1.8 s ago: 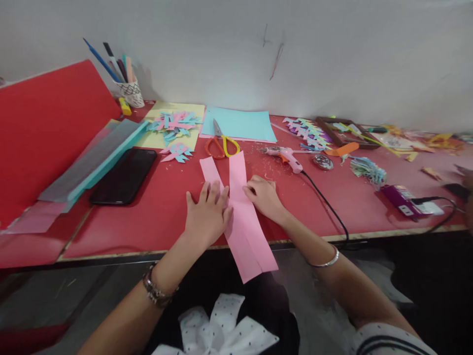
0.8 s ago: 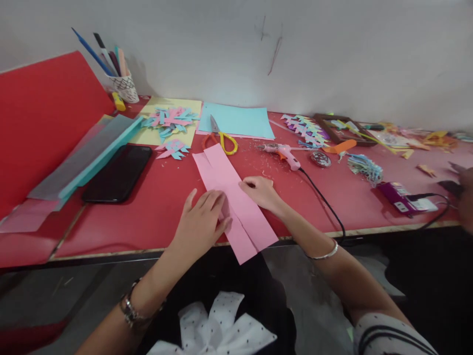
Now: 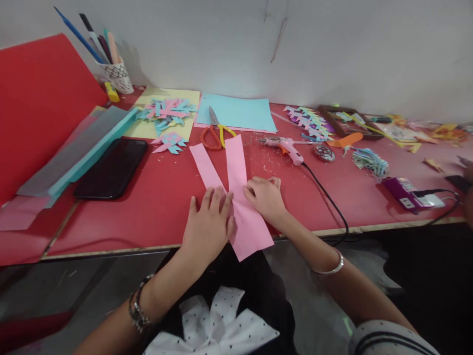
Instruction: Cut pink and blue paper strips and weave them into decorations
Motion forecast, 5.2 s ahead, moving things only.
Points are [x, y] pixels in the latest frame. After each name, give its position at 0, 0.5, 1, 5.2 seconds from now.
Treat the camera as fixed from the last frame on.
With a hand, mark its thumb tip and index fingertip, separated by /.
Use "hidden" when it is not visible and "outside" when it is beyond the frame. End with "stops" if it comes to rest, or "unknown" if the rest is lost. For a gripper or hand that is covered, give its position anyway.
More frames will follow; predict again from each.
narrow pink paper strip: [241, 192] [246, 192] [246, 192] [216, 156]
wide pink paper piece: [217, 194] [218, 194] [214, 197] [27, 147]
wide light blue paper sheet: [87, 151] [87, 151] [87, 151] [239, 164]
left hand: [227, 214]/[230, 192] [229, 217]/[234, 196] [227, 220]/[234, 202] [173, 167]/[181, 179]
right hand: [246, 186]/[248, 198] [252, 187]/[253, 198] [252, 187]/[255, 198] [239, 186]/[226, 186]

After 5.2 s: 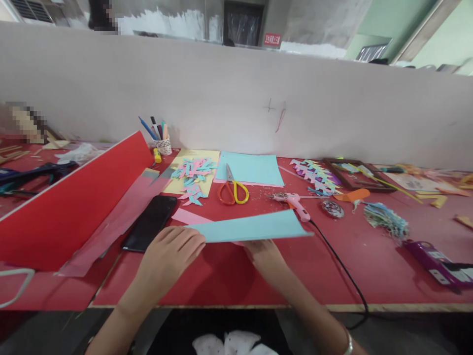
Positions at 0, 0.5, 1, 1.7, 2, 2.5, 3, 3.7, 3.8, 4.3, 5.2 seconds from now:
wide light blue paper sheet: [248, 228] [237, 244] [242, 248] [242, 243] [227, 264] [201, 255] [214, 262] [217, 249] [217, 247] [222, 265] [239, 260]
left hand: [199, 241]/[202, 244] [191, 262]/[196, 266] [208, 255]/[214, 248] [216, 251]/[209, 262] [212, 256]/[193, 271] [177, 247]/[155, 264] [194, 246]/[192, 258] [210, 250]/[217, 242] [212, 246]/[217, 245] [218, 242]/[215, 256] [230, 253]/[224, 259]
right hand: [248, 244]/[236, 242] [281, 221]/[276, 207] [225, 271]/[219, 256] [227, 247]/[226, 255] [249, 250]/[249, 261] [298, 232]/[295, 241] [229, 247]/[230, 250] [222, 249]/[223, 246] [220, 249]/[222, 245] [224, 249]/[230, 256] [246, 251]/[251, 262]

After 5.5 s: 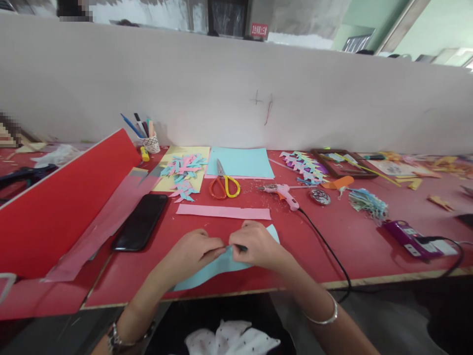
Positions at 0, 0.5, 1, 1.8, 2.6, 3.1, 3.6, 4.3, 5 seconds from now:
wide light blue paper sheet: [225, 260] [197, 240] [226, 232] [227, 224] [261, 251] [267, 296] [260, 288] [256, 294] [252, 295]
left hand: [223, 245]/[213, 260] [180, 236]/[170, 250] [217, 231]/[208, 245] [222, 216]/[217, 211] [222, 214]/[214, 225] [224, 238]/[223, 231] [219, 239]/[220, 226] [219, 237]/[221, 221] [229, 248]/[226, 230]
right hand: [240, 245]/[242, 253] [288, 224]/[289, 230] [240, 216]/[243, 202] [218, 237]/[226, 223] [247, 205]/[256, 215] [247, 246]/[260, 251] [227, 216]/[234, 226] [229, 222]/[231, 229] [231, 222]/[241, 232]

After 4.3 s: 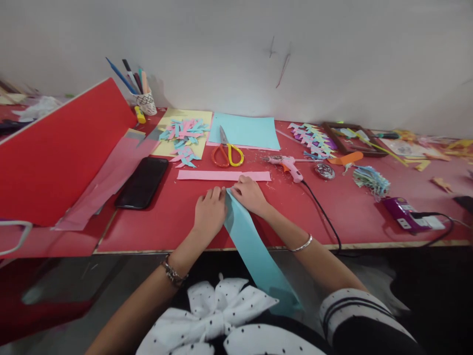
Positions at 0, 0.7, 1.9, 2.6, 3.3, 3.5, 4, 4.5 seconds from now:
wide light blue paper sheet: [253, 251] [250, 252] [247, 230] [249, 230] [242, 223] [241, 223] [239, 222] [237, 221]
narrow light blue paper strip: hidden [237, 195] [232, 192] [242, 195] [240, 198] [239, 200] [245, 202] [250, 204]
left hand: [221, 202]/[223, 188] [231, 212]/[228, 196] [233, 216]/[228, 200] [239, 229]/[235, 204] [245, 228]/[235, 206] [242, 229]/[234, 208] [242, 230]/[238, 209] [242, 233]/[242, 214]
right hand: [231, 189]/[233, 196] [233, 190]/[242, 199] [231, 191]/[238, 201] [243, 196]/[251, 204] [246, 199]/[248, 207] [243, 199]/[247, 207] [246, 202]/[255, 208] [249, 203]/[259, 207]

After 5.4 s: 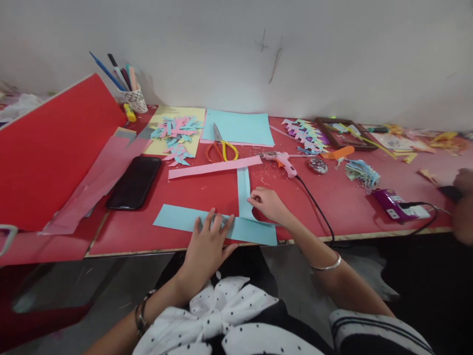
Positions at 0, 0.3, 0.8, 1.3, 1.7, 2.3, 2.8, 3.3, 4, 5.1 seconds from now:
narrow pink paper strip: [216, 167] [216, 167] [211, 169] [207, 169] [202, 172] stops
wide light blue paper sheet: [216, 224] [209, 225] [220, 217] [219, 217] [216, 207] [214, 204] [216, 207] [215, 206] [205, 210] [70, 133]
narrow light blue paper strip: [245, 202] [246, 202] [244, 203] [243, 204] [243, 197] [243, 197] [249, 195] [252, 196] [256, 194] [270, 197]
left hand: [233, 240]/[233, 215] [227, 248]/[228, 220] [214, 194]/[209, 177] [211, 200]/[210, 183] [239, 227]/[237, 206] [233, 229]/[237, 214] [241, 239]/[242, 219] [244, 247]/[243, 221] [223, 245]/[234, 223] [54, 117]/[79, 130]
right hand: [248, 199]/[254, 205] [248, 199]/[255, 206] [248, 198]/[253, 206] [248, 198]/[252, 206] [242, 196]/[249, 200] [242, 202]/[250, 212] [247, 204]/[257, 211] [253, 211]/[261, 222] [258, 211]/[267, 221] [277, 211]/[278, 209]

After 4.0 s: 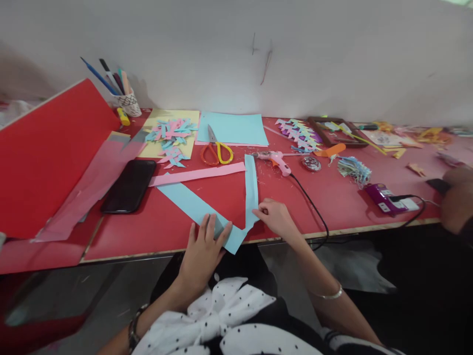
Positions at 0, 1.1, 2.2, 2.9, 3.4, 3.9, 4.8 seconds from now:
wide light blue paper sheet: [201, 211] [70, 141] [91, 190] [101, 176] [107, 167] [102, 177] [89, 197]
narrow light blue paper strip: [251, 193] [265, 196] [241, 189] [242, 182] [232, 186] [233, 179] [210, 203]
left hand: [220, 245]/[231, 223] [45, 123]/[71, 135] [54, 231]/[80, 218] unknown
right hand: [254, 210]/[263, 220] [272, 209]/[273, 207] [254, 197]/[247, 192] [253, 194]/[248, 180] [246, 199]/[240, 188] [244, 194]/[238, 178] [225, 206]/[213, 210]

